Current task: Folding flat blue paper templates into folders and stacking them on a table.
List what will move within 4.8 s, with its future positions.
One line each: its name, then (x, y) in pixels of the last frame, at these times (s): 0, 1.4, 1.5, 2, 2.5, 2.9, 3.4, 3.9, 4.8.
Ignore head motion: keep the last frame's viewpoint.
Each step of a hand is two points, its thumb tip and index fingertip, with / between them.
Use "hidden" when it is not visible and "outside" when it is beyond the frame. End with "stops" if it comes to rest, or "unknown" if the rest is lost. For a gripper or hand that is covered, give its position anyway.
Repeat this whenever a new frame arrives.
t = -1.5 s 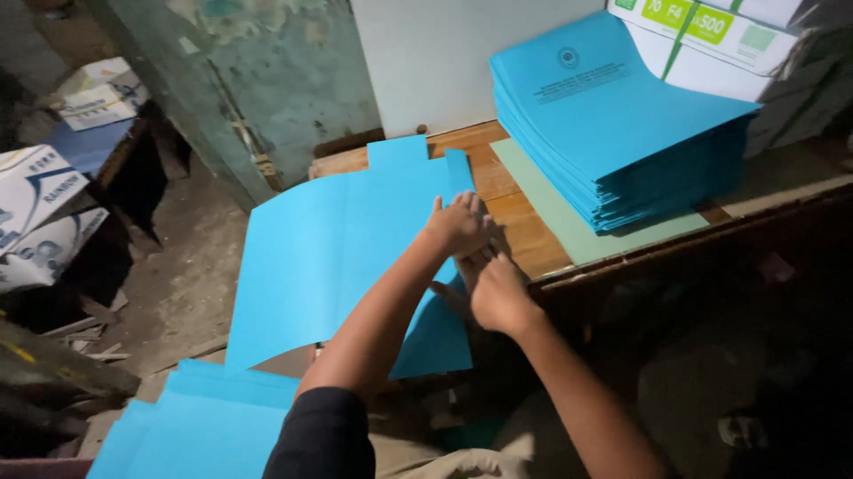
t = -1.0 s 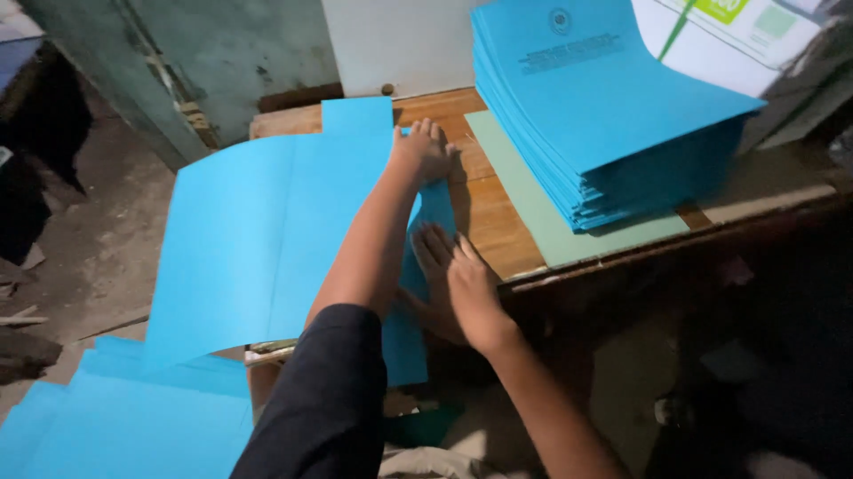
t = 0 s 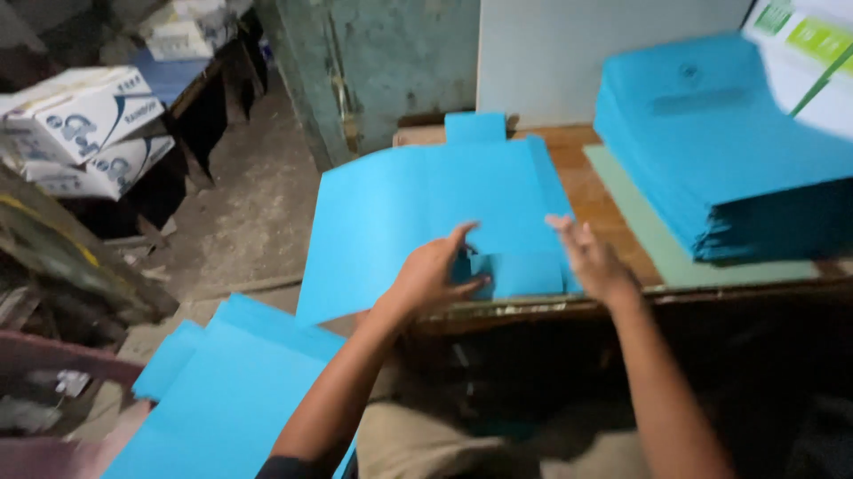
blue paper folder: (446, 220) (460, 267) (458, 268) (459, 267) (452, 268) (449, 267) (445, 267) (453, 267) (473, 257)
left hand: (483, 284)/(480, 233) (505, 201)/(490, 191) (497, 186)/(475, 161) (508, 186)/(496, 174) (502, 194)/(502, 178) (504, 194)/(481, 173) (507, 195)/(489, 175) (510, 195)/(493, 175) (462, 336)/(430, 286)
right hand: (561, 229)/(547, 222) (532, 221)/(567, 194) (532, 223)/(566, 194) (534, 201)/(564, 194) (505, 197)/(513, 179) (507, 190)/(525, 168) (506, 197)/(536, 173) (513, 227)/(536, 198) (518, 218)/(534, 188)

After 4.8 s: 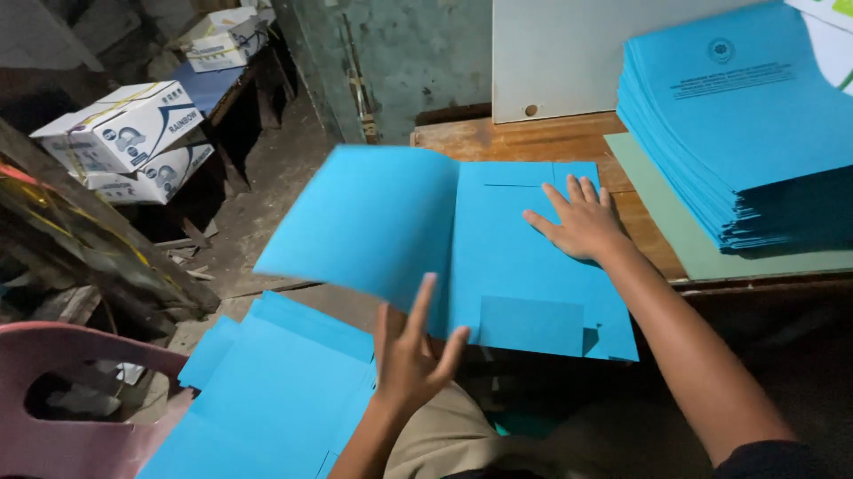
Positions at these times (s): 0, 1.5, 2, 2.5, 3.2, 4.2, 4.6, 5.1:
blue paper folder: (480, 253) (540, 228) (526, 226) stops
left hand: (465, 330)/(432, 281) (523, 325)/(512, 269) (526, 337)/(482, 240) (464, 237)/(467, 214) (486, 260)/(461, 216) (574, 190)/(573, 171) (505, 190)/(482, 168) (517, 334)/(497, 259)
right hand: (528, 213)/(546, 181) (432, 192)/(447, 168) (487, 289)/(457, 255) (474, 290)/(458, 271) (534, 274)/(537, 239) (558, 244)/(585, 210) (562, 246)/(591, 210) (563, 246)/(593, 211)

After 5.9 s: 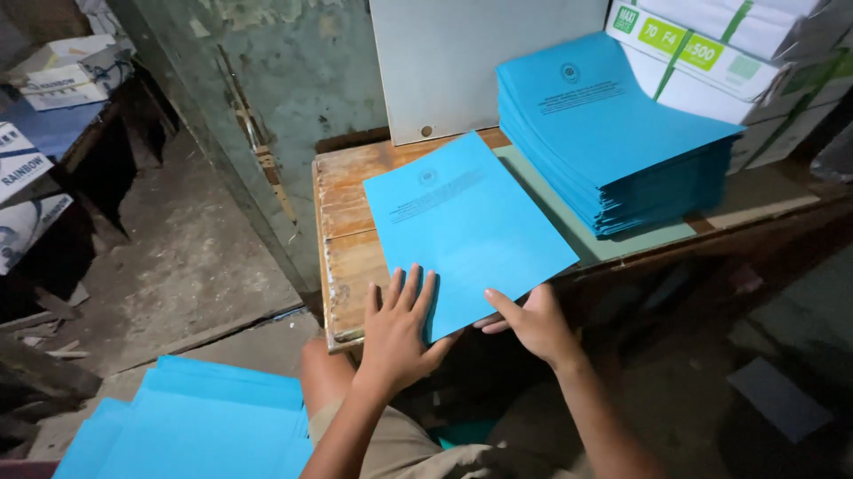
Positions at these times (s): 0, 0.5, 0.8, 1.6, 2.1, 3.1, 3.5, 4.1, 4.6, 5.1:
blue paper folder: (467, 233) (627, 148) (624, 152) (600, 105) hidden hidden (608, 110) stops
blue paper folder: (193, 439) (193, 439) (193, 439) (193, 439) (193, 439) outside (48, 437) (399, 248) (406, 263) (398, 262)
left hand: (459, 338)/(433, 273) (460, 331)/(432, 275) (459, 332)/(433, 275) (456, 334)/(433, 277) (271, 376)/(239, 350) (284, 465)/(225, 467) (299, 447)/(216, 428) (477, 323)/(467, 266) (486, 332)/(474, 272) (487, 330)/(474, 273)
right hand: (487, 295)/(497, 281) (683, 180)/(704, 195) (677, 191)/(696, 203) (558, 211)/(574, 190) (281, 378)/(273, 363) (274, 418)/(273, 400) (230, 383)/(234, 389) (555, 278)/(552, 271) (488, 249)/(499, 234) (476, 183)/(485, 169)

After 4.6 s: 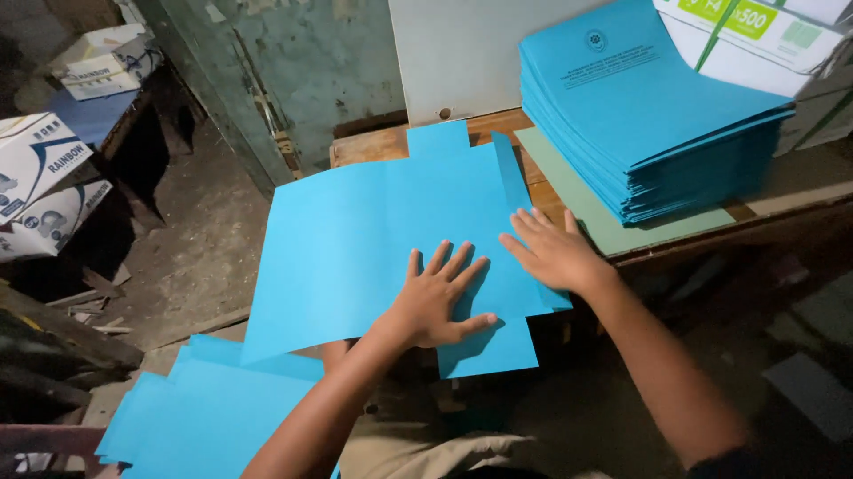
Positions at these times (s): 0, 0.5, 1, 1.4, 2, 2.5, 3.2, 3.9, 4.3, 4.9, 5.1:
blue paper folder: (407, 253) (406, 251) (407, 256) (409, 255) (412, 252) (400, 250) (404, 247) (418, 239) (397, 232) (382, 238) (374, 244)
left hand: (494, 321)/(485, 260) (495, 320)/(485, 261) (496, 302)/(487, 260) (455, 191)/(434, 182) (434, 152)/(426, 155) (436, 169)/(426, 159) (438, 167)/(407, 156) (471, 358)/(469, 283) (474, 287)/(452, 239) (468, 294)/(470, 267) (450, 304)/(446, 281)
right hand: (500, 237)/(513, 221) (492, 168)/(503, 153) (494, 199)/(504, 183) (485, 212)/(505, 184) (505, 187)/(507, 190) (460, 166)/(446, 154) (465, 225)/(470, 191) (471, 207)/(471, 192) (501, 218)/(497, 209) (510, 292)/(494, 233) (513, 291)/(495, 238)

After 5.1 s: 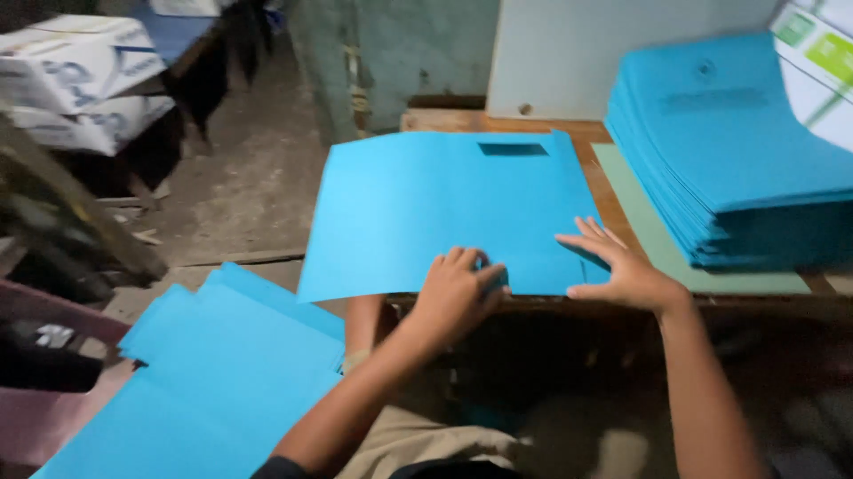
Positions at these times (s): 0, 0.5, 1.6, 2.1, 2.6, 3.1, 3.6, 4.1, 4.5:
blue paper folder: (446, 213) (460, 205) (550, 199) (547, 204) (549, 207) (544, 204) (554, 207) (534, 211) (541, 203)
left hand: (498, 292)/(500, 269) (474, 292)/(472, 279) (550, 317)/(551, 300) (483, 195)/(467, 177) (495, 187)/(479, 165) (514, 258)/(488, 214) stops
right hand: (565, 296)/(559, 239) (560, 295)/(559, 231) (500, 235)/(494, 213) (487, 245)/(492, 213) (493, 241)/(493, 211) (483, 207)/(481, 192) (445, 151)/(443, 139) (541, 156)/(556, 145) (555, 240)/(570, 213)

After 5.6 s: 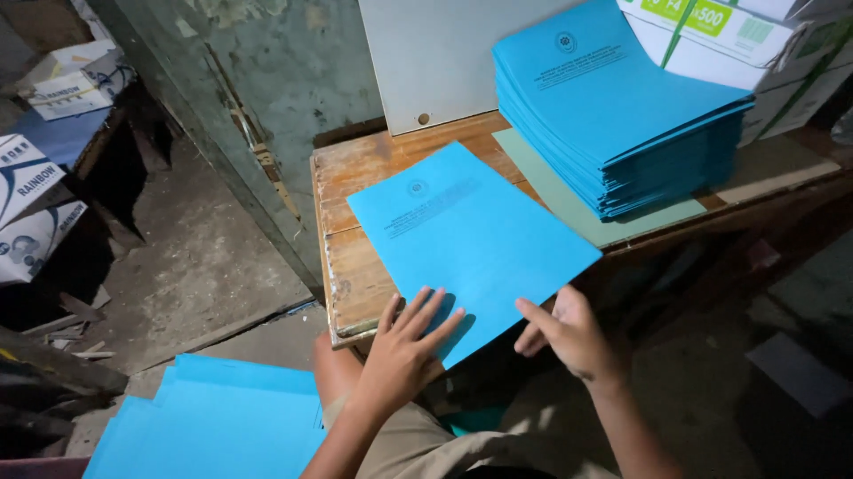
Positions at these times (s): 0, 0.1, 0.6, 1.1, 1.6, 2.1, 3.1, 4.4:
blue paper folder: (469, 246) (478, 227) (585, 99) (567, 85) hidden hidden (418, 173) (418, 173)
blue paper folder: (213, 432) (213, 432) (213, 432) (213, 432) (213, 432) outside (148, 413) (375, 289)
left hand: (440, 349)/(462, 311) (451, 347)/(448, 294) (449, 326)/(437, 278) (451, 324)/(438, 283) (293, 352)/(280, 324) (266, 469)/(243, 460) (268, 384)/(230, 354) (456, 270)/(445, 230)
right hand: (518, 301)/(538, 315) (533, 277)/(547, 274) (563, 213)/(576, 190) (558, 193)/(582, 156) (297, 358)/(279, 335) (283, 427)/(279, 402) (299, 334)/(289, 349) (437, 214)/(451, 190)

